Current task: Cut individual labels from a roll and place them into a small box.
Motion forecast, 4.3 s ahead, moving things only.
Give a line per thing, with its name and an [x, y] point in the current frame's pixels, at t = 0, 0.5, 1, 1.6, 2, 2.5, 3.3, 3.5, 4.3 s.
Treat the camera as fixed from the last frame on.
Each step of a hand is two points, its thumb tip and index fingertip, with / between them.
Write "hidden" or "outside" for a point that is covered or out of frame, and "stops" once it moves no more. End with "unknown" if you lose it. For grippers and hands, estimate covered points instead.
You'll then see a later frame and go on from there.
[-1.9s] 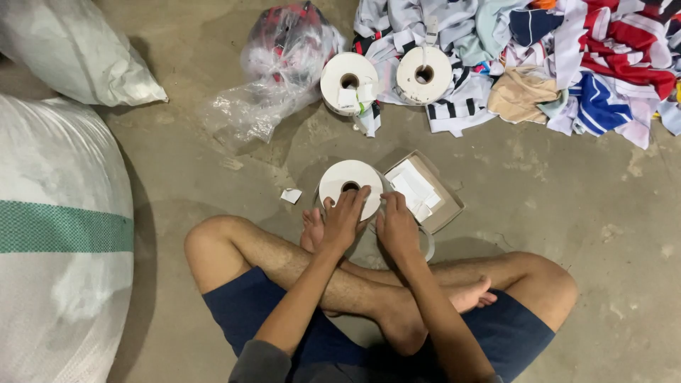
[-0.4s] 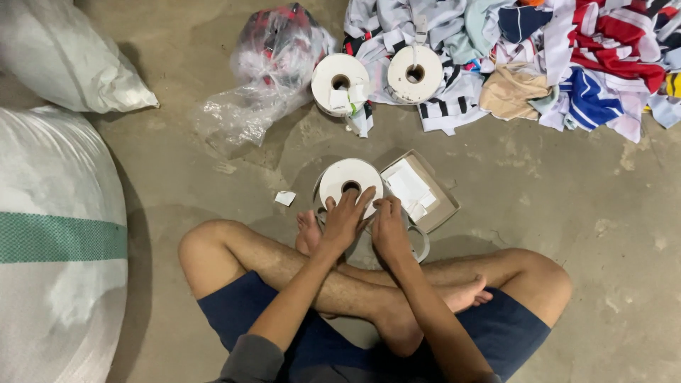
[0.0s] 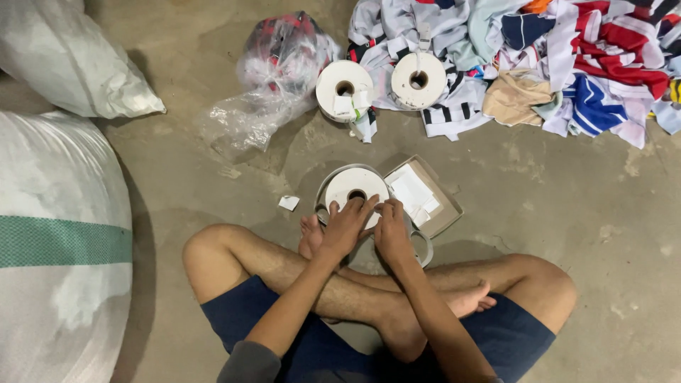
white label roll: [356, 196] [354, 194] [351, 194] [355, 192] [354, 191] [354, 189] [352, 190] [352, 193] [342, 183]
printed white label strip: [428, 246] [427, 245] [429, 246] [429, 243] [428, 243] [427, 242] [428, 243] [428, 244] [391, 211]
left hand: [368, 230]/[378, 196] [361, 227]/[370, 191] [362, 226]/[370, 195] [370, 229]/[374, 191] [364, 226]/[371, 194] [364, 226]/[370, 191] [356, 227]/[367, 193] [370, 222]/[372, 190] [360, 217]/[359, 179]
right hand: [383, 217]/[378, 209] [381, 220]/[373, 213] [377, 220]/[373, 216] [380, 218]/[377, 212] [382, 217]/[384, 202] [376, 216]/[383, 199] [380, 219]/[385, 213] [381, 223]/[389, 213] [402, 227]/[409, 225]

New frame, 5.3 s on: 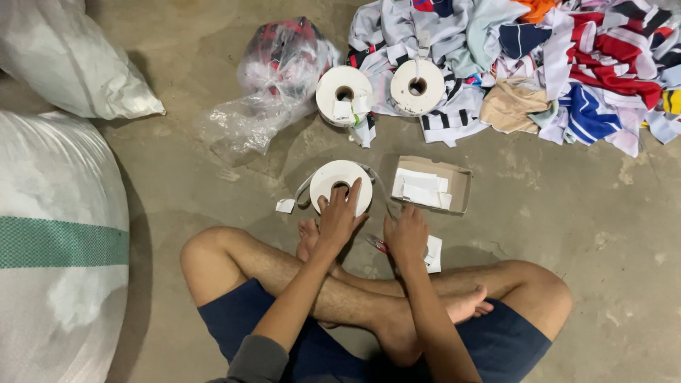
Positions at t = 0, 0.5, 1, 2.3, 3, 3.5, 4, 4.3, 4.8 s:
white label roll: [340, 188] [347, 192] [345, 189] [333, 177] [331, 169] [332, 167] [342, 170] [338, 170] [336, 171]
left hand: [363, 212]/[358, 178] [366, 218]/[366, 184] [366, 215]/[355, 184] [355, 212]/[355, 171] [339, 199]/[347, 169] [332, 198]/[344, 168] [344, 204]/[356, 173] [350, 200]/[356, 170] [356, 196]/[353, 167]
right hand: [389, 219]/[406, 212] [392, 215]/[398, 214] [387, 214]/[396, 214] [383, 218]/[400, 217] [390, 225]/[398, 225] [390, 230]/[401, 229] [386, 224]/[400, 221] [389, 222]/[395, 223] [391, 228]/[395, 229]

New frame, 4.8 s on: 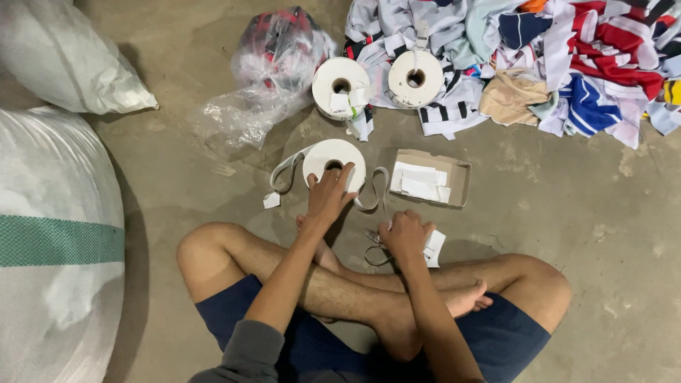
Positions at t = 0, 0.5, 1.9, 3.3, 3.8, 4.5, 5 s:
white label roll: [334, 168] [335, 170] [333, 171] [333, 169] [344, 180] stops
printed white label strip: [383, 199] [383, 201] [389, 199] [369, 213] [372, 220] [379, 218] [379, 219]
left hand: [354, 193]/[351, 163] [343, 202]/[353, 166] [357, 193]/[353, 160] [358, 193]/[350, 160] [363, 210]/[367, 174] [346, 209]/[357, 170] [340, 203]/[359, 174]
right hand: [390, 224]/[395, 226] [356, 228]/[360, 221] [380, 214]/[385, 215] [373, 218]/[381, 215] [378, 223]/[381, 219] [385, 222]/[390, 222] [381, 223]/[388, 223]

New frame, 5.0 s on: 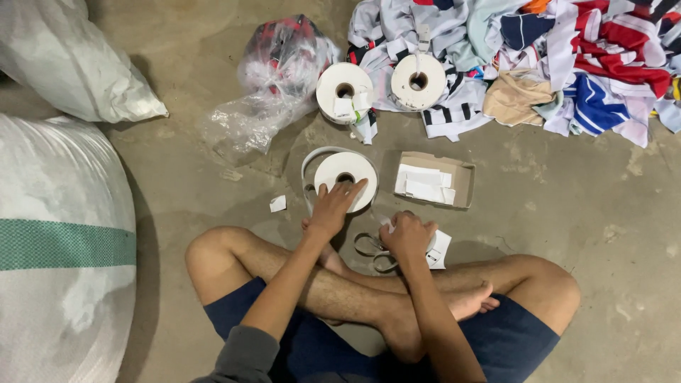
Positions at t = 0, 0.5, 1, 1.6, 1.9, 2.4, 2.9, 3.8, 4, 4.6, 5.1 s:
printed white label strip: [385, 222] [388, 226] [382, 227] [389, 215] [396, 230] [387, 216] [390, 217] [399, 228] [413, 223] [372, 228] [342, 220]
left hand: [346, 206]/[364, 177] [341, 207]/[346, 184] [338, 203]/[344, 177] [366, 219]/[379, 182] [398, 234]/[393, 210] [370, 221]/[371, 216] [392, 244]/[391, 206] [375, 244]/[367, 254] [376, 264]/[372, 256] [376, 221]/[380, 226] [320, 183]/[332, 178]
right hand: [387, 226]/[394, 227] [389, 229]/[396, 228] [385, 229]/[391, 230] [384, 219]/[382, 206] [431, 233]/[431, 222] [425, 232]/[428, 228] [400, 215]/[400, 214] [437, 202]/[429, 198] [456, 182]/[447, 176] [361, 236]/[360, 243] [364, 256]/[362, 252]

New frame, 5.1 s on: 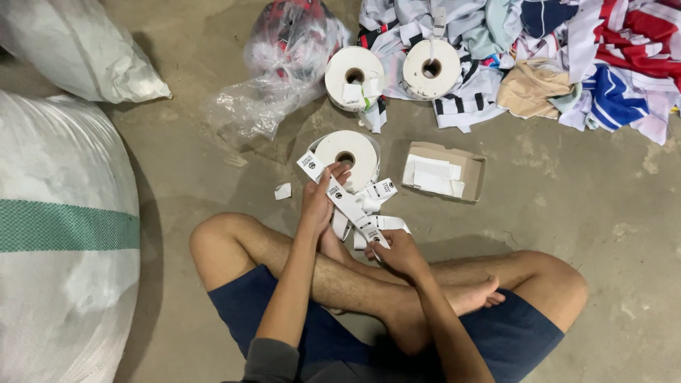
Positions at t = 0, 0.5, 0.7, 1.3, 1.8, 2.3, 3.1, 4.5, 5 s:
red thread snips: [412, 242] [412, 242] [412, 242] [412, 242] [412, 242] [412, 242] [395, 239] [432, 216] [429, 216]
printed white label strip: [349, 206] [396, 218] [407, 217] [382, 227] [405, 218] [395, 211] [370, 195] [396, 221] [397, 214]
left hand: [328, 169]/[340, 163] [404, 234]/[403, 250] [404, 235]/[404, 254] [400, 226]/[393, 242] [393, 245]/[385, 253] [370, 207]/[375, 171] [372, 206]/[368, 180] [395, 228]/[397, 201] [393, 232]/[395, 204]
right hand: [370, 244]/[368, 240] [401, 206]/[398, 207] [444, 196]/[443, 193] [399, 206]/[390, 215] [442, 198]/[450, 199] [431, 196]/[443, 200] [396, 248]/[400, 234] [401, 217]/[401, 220] [401, 221]/[401, 223]

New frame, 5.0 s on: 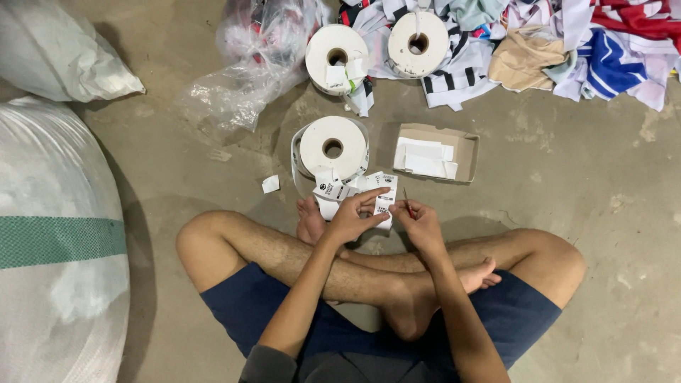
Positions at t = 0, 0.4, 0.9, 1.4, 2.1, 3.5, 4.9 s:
red thread snips: [409, 205] [413, 207] [408, 210] [418, 205] [409, 209] [419, 205] [437, 198]
printed white label strip: [385, 199] [377, 190] [376, 194] [388, 211] [384, 213] [388, 208] [397, 212]
left hand: [383, 218]/[383, 189] [378, 208]/[375, 176] [380, 208]/[377, 179] [390, 216]/[389, 199] [391, 216]/[392, 206] [387, 208]/[390, 202] [399, 226]/[406, 217]
right hand: [388, 206]/[389, 208] [407, 207]/[406, 207] [409, 208]/[399, 205] [393, 208]/[394, 208] [392, 213]/[392, 217] [394, 214]/[398, 208] [413, 199]/[415, 199]

